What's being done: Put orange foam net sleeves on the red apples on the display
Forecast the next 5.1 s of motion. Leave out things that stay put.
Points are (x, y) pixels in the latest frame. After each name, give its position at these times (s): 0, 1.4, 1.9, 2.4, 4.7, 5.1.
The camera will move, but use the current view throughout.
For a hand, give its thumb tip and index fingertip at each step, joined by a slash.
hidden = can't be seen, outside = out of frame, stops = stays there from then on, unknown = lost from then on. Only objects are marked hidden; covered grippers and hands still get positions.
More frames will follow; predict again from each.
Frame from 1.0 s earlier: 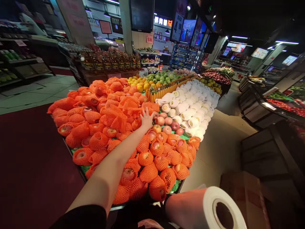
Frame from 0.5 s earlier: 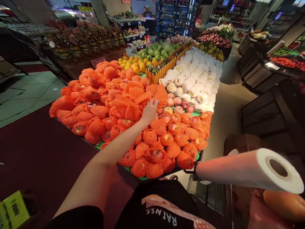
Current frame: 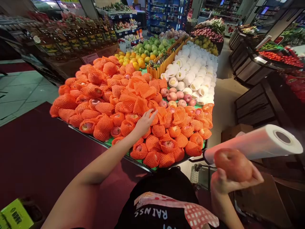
yellow-red apple: hidden (170, 129) (170, 129) (170, 129) (174, 150) (169, 160)
orange foam net sleeve: (152, 117) (163, 138) (167, 166) (165, 162) (172, 152) (166, 160)
left hand: (146, 122)/(157, 113) (153, 140)/(154, 139) (165, 155)/(171, 150) (159, 149)/(160, 149) (175, 170)/(167, 138) (169, 171)/(163, 147)

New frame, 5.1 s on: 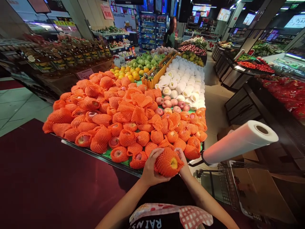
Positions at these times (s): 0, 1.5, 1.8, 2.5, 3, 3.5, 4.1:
yellow-red apple: (170, 163) (191, 109) stops
orange foam net sleeve: (167, 163) (191, 109) (191, 109) stops
dark red apple: (186, 108) (186, 108) (186, 108) (184, 109) (182, 109) (165, 133) (166, 136)
orange foam net sleeve: hidden (155, 121) (155, 121) (155, 121) (155, 121) (146, 123) (156, 146)
right hand: (173, 154)/(174, 153) (188, 111)/(192, 107) (188, 111)/(191, 108) unknown

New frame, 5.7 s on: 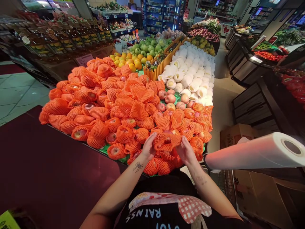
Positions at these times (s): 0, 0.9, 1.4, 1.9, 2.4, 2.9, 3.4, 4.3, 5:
dark red apple: (167, 141) (168, 139) (172, 136) (173, 140) (170, 144) (161, 140) (170, 140) (182, 89) (178, 95)
orange foam net sleeve: (167, 141) (168, 138) (172, 136) (174, 139) (170, 144) (161, 142) (170, 141) (183, 89) (178, 95)
left hand: (156, 134)/(157, 134) (160, 136)/(160, 138) (165, 131)/(163, 133) (163, 134)/(160, 139) (173, 156)/(170, 141) (168, 151)/(157, 137) (164, 149)/(162, 137) (138, 142)/(141, 137) (138, 141)/(140, 137)
right hand: (180, 140)/(179, 140) (175, 133)/(176, 135) (175, 135)/(172, 131) unknown

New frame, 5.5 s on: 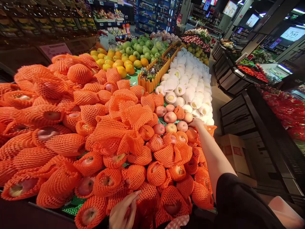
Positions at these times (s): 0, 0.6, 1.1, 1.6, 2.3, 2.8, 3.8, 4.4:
pinkish-red apple: (193, 123) (203, 119) (194, 146) (171, 178) (173, 184) stops
orange foam net sleeve: (183, 153) (183, 153) (183, 153) (183, 153) (183, 153) (177, 174) outside (172, 182)
left hand: (133, 200)/(138, 195) (134, 204)/(140, 200) outside/(142, 226) outside outside outside outside/(164, 211) (165, 180)/(162, 186)
right hand: (187, 126)/(192, 121) (199, 122)/(206, 116) (199, 149)/(196, 141) (172, 189)/(162, 172) (164, 183)/(161, 173) (191, 176)/(192, 174) outside (180, 176)/(181, 176)

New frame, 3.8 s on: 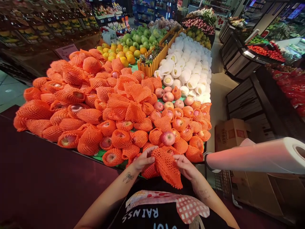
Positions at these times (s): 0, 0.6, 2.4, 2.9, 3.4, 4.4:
pinkish-red apple: (168, 138) (168, 138) (168, 158) (167, 167) (166, 175) (201, 108)
orange foam net sleeve: (167, 167) (167, 139) (168, 159) (166, 166) (164, 173) (201, 108)
left hand: (155, 160)/(159, 150) (162, 137)/(160, 141) unknown
right hand: (176, 164)/(172, 164) (172, 132)/(174, 134) (176, 144)/(175, 143) (179, 170)/(171, 160) (177, 189)/(173, 157) (193, 110)/(212, 105)

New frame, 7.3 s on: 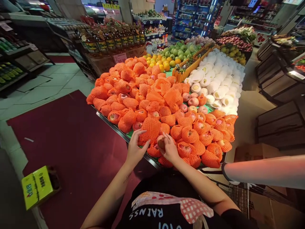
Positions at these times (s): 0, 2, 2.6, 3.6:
pale red-yellow apple: (162, 142) (162, 139) (158, 137) (164, 145)
orange foam net sleeve: (151, 128) (170, 166) (159, 138) (165, 146)
left hand: (149, 139)/(146, 132) (162, 167)/(166, 160) (154, 136)/(152, 136) unknown
right hand: (159, 146)/(160, 136) (176, 150)/(172, 151) (164, 128)/(166, 131) (174, 133)/(173, 137)

